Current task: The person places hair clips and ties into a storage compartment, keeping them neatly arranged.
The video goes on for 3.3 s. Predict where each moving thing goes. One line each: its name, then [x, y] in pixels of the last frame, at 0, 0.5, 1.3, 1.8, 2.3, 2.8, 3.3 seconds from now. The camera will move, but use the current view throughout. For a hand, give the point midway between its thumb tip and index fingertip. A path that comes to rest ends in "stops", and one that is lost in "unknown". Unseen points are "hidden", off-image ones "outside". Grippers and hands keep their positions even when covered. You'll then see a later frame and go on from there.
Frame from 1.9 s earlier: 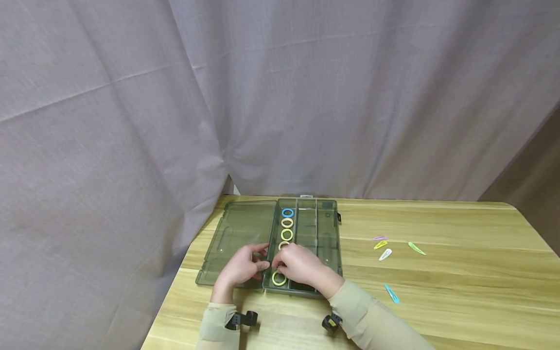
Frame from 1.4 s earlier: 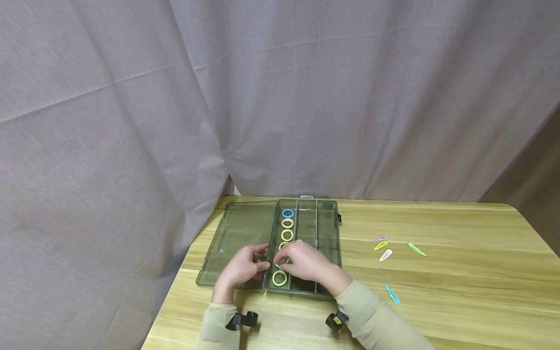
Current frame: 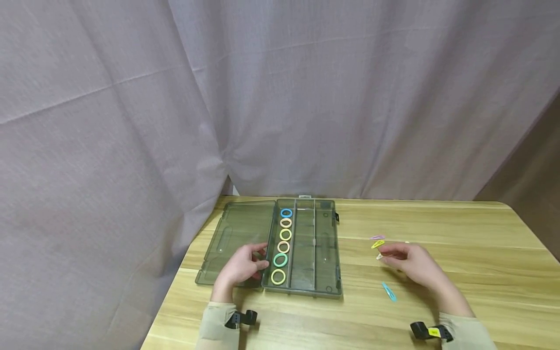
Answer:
blue hair clip: [389, 292] [389, 292] [388, 288] [385, 289] [371, 273] [318, 228] [303, 214]
right hand: [387, 254] [397, 275] [397, 289] [398, 290] [381, 273] [330, 227] [316, 214]

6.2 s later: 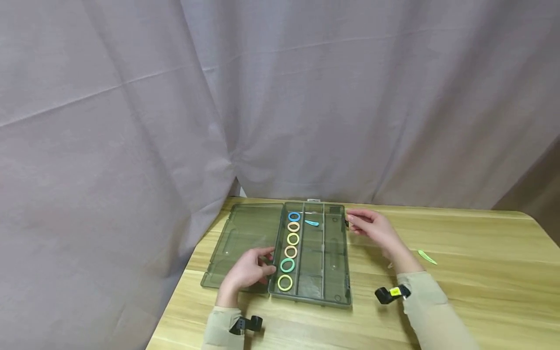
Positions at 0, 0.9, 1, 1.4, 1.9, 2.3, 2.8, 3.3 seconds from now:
white hair clip: hidden [394, 262] [394, 262] [393, 264] [391, 266] [375, 256] [319, 231] [308, 225]
right hand: [356, 214] [400, 257] [400, 259] [401, 261] [402, 264] [385, 257] [332, 234] [323, 223]

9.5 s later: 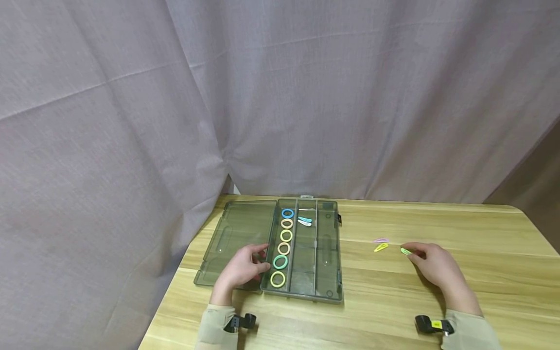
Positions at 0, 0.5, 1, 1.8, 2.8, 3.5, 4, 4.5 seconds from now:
green hair clip: [406, 252] [405, 253] [407, 255] [407, 252] [354, 240] [298, 228] stops
right hand: [414, 248] [414, 250] [417, 251] [417, 247] [368, 236] [314, 226] stops

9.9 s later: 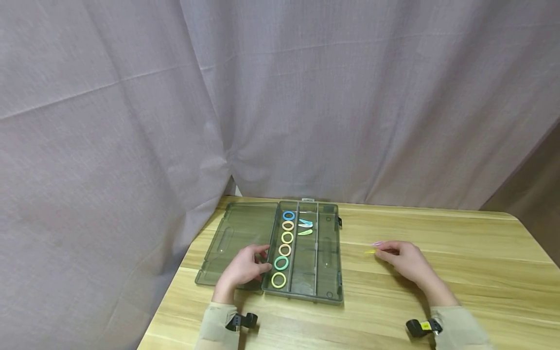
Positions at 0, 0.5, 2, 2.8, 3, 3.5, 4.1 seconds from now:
yellow hair clip: [371, 252] [334, 243] [302, 238] [305, 243] stops
right hand: [382, 250] [349, 243] [317, 233] [318, 231] [317, 231] [317, 231] [330, 230]

